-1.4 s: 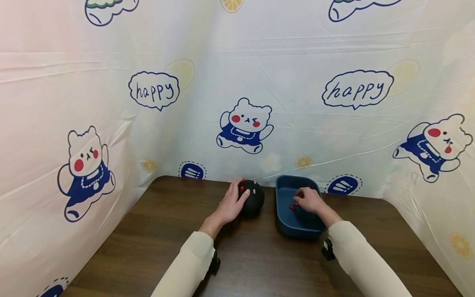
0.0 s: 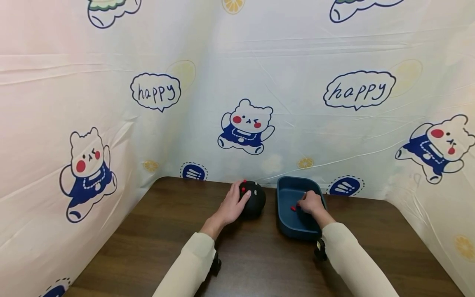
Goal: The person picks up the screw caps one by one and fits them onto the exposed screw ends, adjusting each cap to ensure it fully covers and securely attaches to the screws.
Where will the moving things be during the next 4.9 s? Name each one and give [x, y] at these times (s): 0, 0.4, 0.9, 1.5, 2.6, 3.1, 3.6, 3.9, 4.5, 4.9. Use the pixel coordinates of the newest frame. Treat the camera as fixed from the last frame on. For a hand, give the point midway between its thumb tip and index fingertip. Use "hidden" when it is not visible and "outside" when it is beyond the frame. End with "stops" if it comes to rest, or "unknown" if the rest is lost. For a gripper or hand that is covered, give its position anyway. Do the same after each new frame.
small red screw cap: [298, 206] [298, 206] [295, 205] [292, 203] [288, 197] [285, 194] [282, 192] [280, 190] [276, 188] [274, 186]
right hand: [294, 205] [291, 205] [291, 205] [284, 199] [281, 196] [279, 194] [276, 192] [273, 189] [271, 186] [267, 185]

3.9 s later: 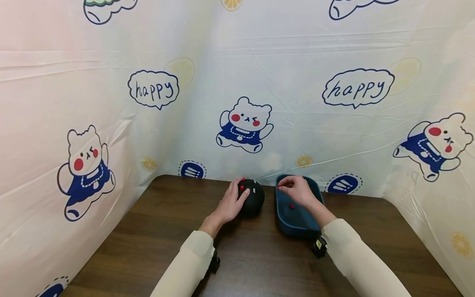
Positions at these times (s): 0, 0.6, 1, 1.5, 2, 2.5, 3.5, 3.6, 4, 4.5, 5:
small red screw cap: [278, 188] [275, 186] [272, 184] [270, 183] [268, 181] [266, 180] [262, 180] [261, 180] [260, 180] stops
right hand: [272, 187] [269, 184] [266, 183] [264, 181] [261, 180] [259, 179] [255, 179] [254, 178] [253, 178] stops

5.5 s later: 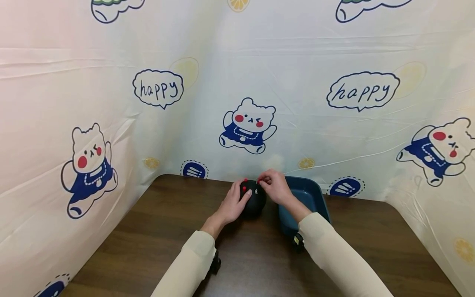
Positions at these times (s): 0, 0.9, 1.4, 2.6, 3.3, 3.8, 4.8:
right hand: [252, 182] [251, 181] [249, 182] [260, 181] [273, 189] [281, 194] [290, 204]

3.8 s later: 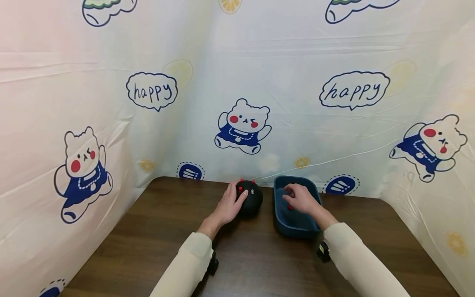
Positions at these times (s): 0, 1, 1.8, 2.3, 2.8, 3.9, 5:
small red screw cap: [289, 209] [290, 208] [288, 207] [287, 206] [286, 204] [281, 197] [271, 189]
right hand: [277, 193] [286, 203] [281, 207] [281, 207] [279, 205] [275, 196] [263, 188]

